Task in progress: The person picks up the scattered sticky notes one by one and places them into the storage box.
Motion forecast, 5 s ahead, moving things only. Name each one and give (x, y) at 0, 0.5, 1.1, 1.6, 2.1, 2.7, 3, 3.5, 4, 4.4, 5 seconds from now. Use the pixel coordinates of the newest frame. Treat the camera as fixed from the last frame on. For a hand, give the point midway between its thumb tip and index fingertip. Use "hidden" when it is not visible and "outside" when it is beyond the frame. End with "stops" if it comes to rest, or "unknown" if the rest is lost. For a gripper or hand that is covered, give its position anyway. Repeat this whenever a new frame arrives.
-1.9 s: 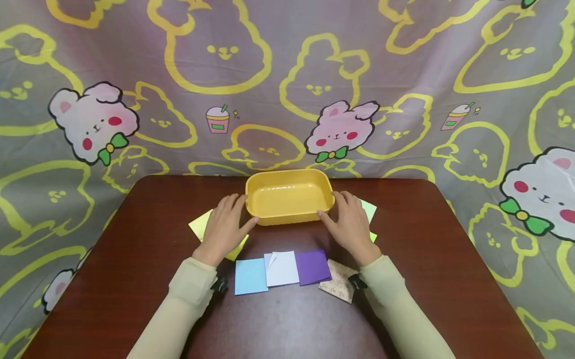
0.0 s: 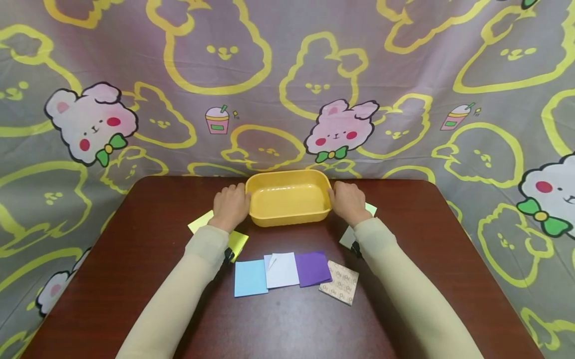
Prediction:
yellow plastic storage box: (289, 197) (289, 197) (290, 197) (291, 198) (292, 202) (291, 206) (292, 208) (292, 210) stops
left hand: (245, 193) (244, 197) (243, 198) (244, 200) (243, 203) (243, 206) stops
right hand: (333, 193) (333, 195) (335, 197) (336, 200) (337, 206) (338, 211) (339, 213) stops

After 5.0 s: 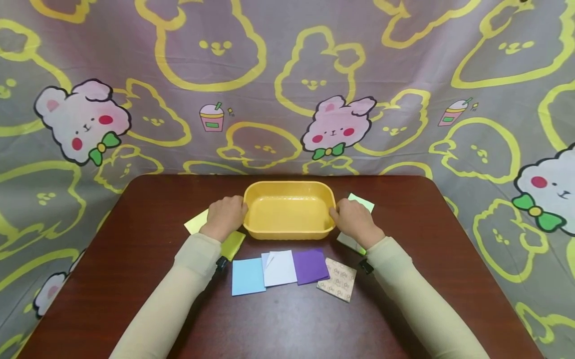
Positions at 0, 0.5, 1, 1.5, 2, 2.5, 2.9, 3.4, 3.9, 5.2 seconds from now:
left hand: (242, 209) (245, 204) (257, 201) (276, 205) (283, 209) (298, 208) (307, 209) (318, 210) (326, 214) (341, 216)
right hand: (336, 215) (339, 213) (341, 211) (346, 210) (343, 211) (348, 207) (353, 204) (357, 203) (360, 202) (361, 202)

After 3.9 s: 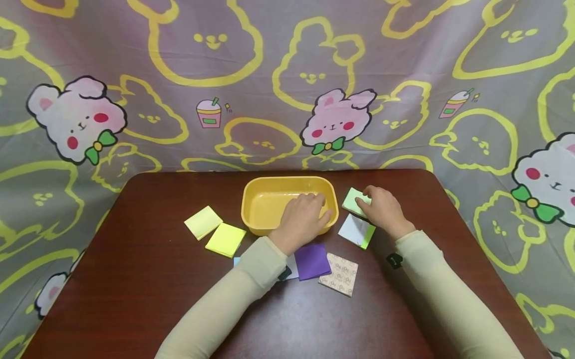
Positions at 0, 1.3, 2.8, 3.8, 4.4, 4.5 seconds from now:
left hand: (327, 210) (342, 210) (343, 212) (348, 211) (352, 203) (353, 202)
right hand: (361, 196) (362, 196) (362, 195) (363, 190) (365, 186) (366, 186)

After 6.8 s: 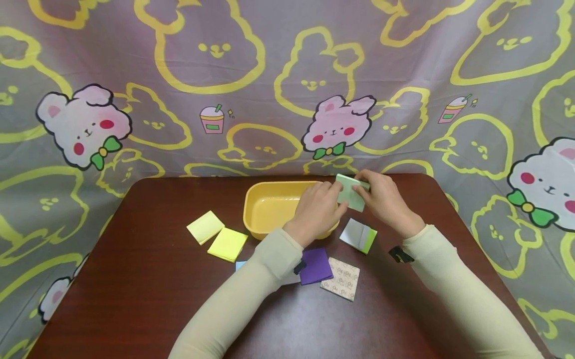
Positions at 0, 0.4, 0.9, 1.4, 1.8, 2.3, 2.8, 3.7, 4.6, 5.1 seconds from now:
light green sticky note pad: (351, 192) (346, 195) (341, 196) (335, 197) (328, 198) (321, 201) (316, 203) (311, 212) (307, 215) (305, 216)
left hand: (345, 196) (340, 197) (333, 195) (325, 196) (321, 197) (313, 198) (308, 199) (304, 205) (300, 207) (299, 209)
right hand: (354, 185) (349, 188) (343, 190) (336, 190) (328, 191) (322, 194) (319, 196) (314, 203) (308, 207) (305, 207)

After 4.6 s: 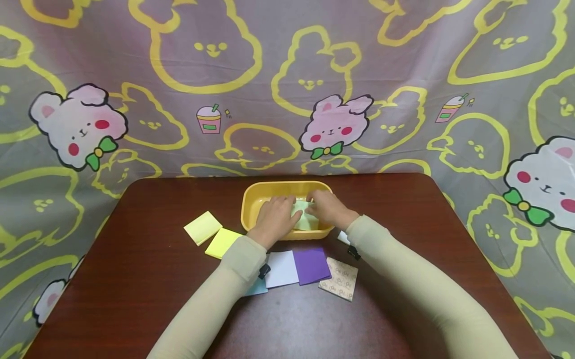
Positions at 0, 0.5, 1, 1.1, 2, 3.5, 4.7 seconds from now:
left hand: (297, 207) (297, 209) (296, 210) (295, 210) (295, 207) (287, 206) (276, 204)
right hand: (306, 207) (303, 207) (302, 207) (302, 207) (300, 202) (297, 206) (289, 213)

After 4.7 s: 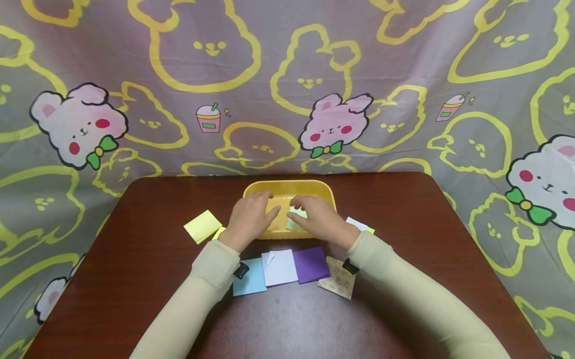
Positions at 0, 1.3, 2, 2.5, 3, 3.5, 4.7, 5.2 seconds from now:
left hand: (275, 202) (265, 204) (252, 202) (247, 204) (241, 207) (234, 209) (215, 217) (208, 218)
right hand: (288, 211) (276, 218) (268, 222) (264, 226) (261, 232) (256, 238) (244, 256) (242, 260)

